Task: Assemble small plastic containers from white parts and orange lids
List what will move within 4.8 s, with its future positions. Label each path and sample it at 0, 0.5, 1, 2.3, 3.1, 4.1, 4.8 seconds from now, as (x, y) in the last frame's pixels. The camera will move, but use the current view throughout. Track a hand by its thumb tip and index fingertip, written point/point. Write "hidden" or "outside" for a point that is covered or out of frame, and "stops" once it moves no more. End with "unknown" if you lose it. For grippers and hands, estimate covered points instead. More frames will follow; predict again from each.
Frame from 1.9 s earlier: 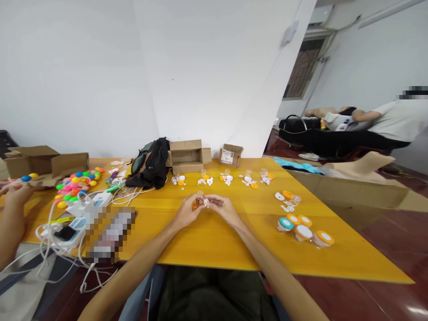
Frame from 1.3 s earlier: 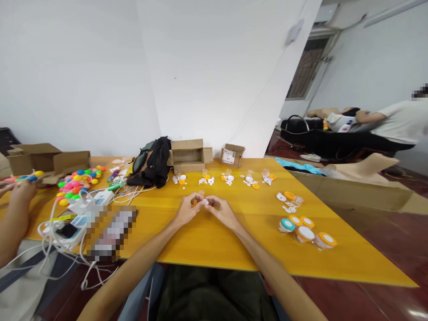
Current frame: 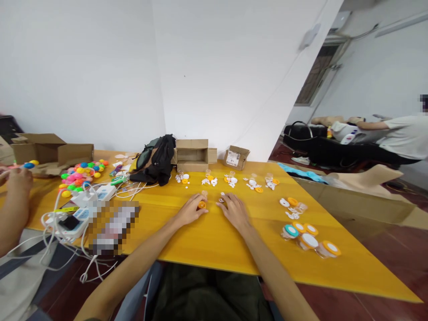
white plastic insert: (221, 201) (210, 203) stops
left hand: (206, 211)/(208, 205) (207, 206)/(212, 202) (209, 206)/(212, 205) (207, 201)/(206, 199) (210, 203)/(208, 203) stops
right hand: (219, 201)/(216, 199) (210, 202)/(208, 207) (206, 205)/(208, 209) (208, 203)/(210, 200) (210, 203)/(209, 200) (209, 201)/(206, 203) (211, 200)/(206, 204)

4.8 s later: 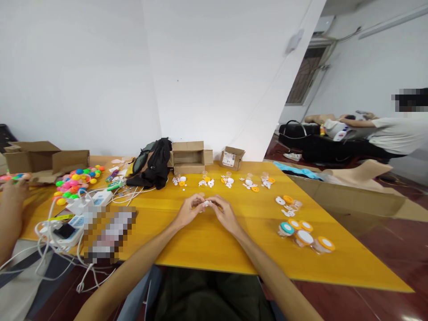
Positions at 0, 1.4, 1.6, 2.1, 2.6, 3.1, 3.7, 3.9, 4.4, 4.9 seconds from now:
left hand: (209, 204)/(205, 206) (206, 204)/(210, 207) (205, 207)/(208, 206) (205, 215)/(206, 207) (206, 213)/(207, 208) stops
right hand: (208, 202)/(203, 206) (209, 203)/(210, 205) (211, 202)/(213, 204) (213, 203)/(215, 203) (213, 202)/(217, 203) (211, 203)/(216, 204) (207, 205)/(207, 206) stops

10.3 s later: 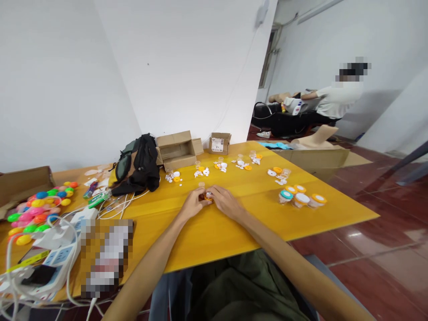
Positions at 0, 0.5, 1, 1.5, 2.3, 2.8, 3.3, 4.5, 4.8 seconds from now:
left hand: (212, 202)/(209, 202) (212, 202)/(207, 202) (213, 202)/(208, 201) (212, 202)/(209, 202) (212, 200)/(213, 200) (213, 200)/(213, 199) (212, 200)/(212, 195) (214, 197)/(211, 188) (214, 198)/(211, 188)
right hand: (210, 196)/(204, 197) (210, 196)/(205, 197) (210, 195)/(205, 197) (210, 195)/(206, 196) (213, 194)/(207, 195) (212, 194)/(206, 194) (210, 193)/(205, 194) (214, 187)/(210, 195) (214, 183)/(210, 197)

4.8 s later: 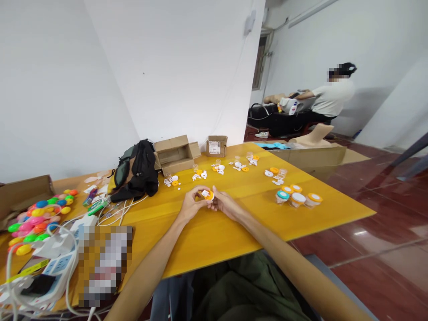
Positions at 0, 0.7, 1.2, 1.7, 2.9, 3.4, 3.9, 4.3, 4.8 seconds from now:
orange lid: (209, 194) (208, 194) (207, 194) (205, 192) (208, 194) (192, 185) (191, 188) (198, 193) (201, 193)
white plastic insert: (205, 193) (205, 192) (204, 192) (202, 190) (204, 191) (190, 183) (192, 185) (202, 192) (199, 193)
clear plastic cup: (199, 190) (199, 190) (199, 190) (199, 190) (199, 190) (199, 190) (203, 189) (209, 189) (206, 192)
left hand: (211, 201)/(209, 191) (212, 201)/(209, 192) (211, 201)/(208, 191) (210, 199)/(206, 189) (212, 201)/(211, 192) (197, 187)/(194, 181) (198, 191)/(193, 183) (205, 199)/(200, 191) (207, 200)/(202, 191)
right hand: (211, 186)/(208, 201) (209, 189)/(207, 204) (210, 193)/(207, 198) (211, 193)/(206, 196) (212, 193)/(206, 203) (208, 189)/(208, 193) (202, 192)/(198, 188) (207, 192)/(208, 188) (205, 195)/(203, 193)

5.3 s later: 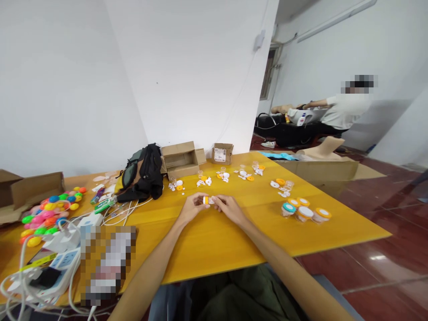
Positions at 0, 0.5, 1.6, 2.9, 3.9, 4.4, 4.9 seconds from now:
right hand: (210, 199)/(210, 205) (209, 199)/(211, 207) (209, 199)/(210, 200) (209, 198)/(211, 203) (209, 201)/(209, 199) (210, 200)/(209, 194) (209, 201)/(208, 199)

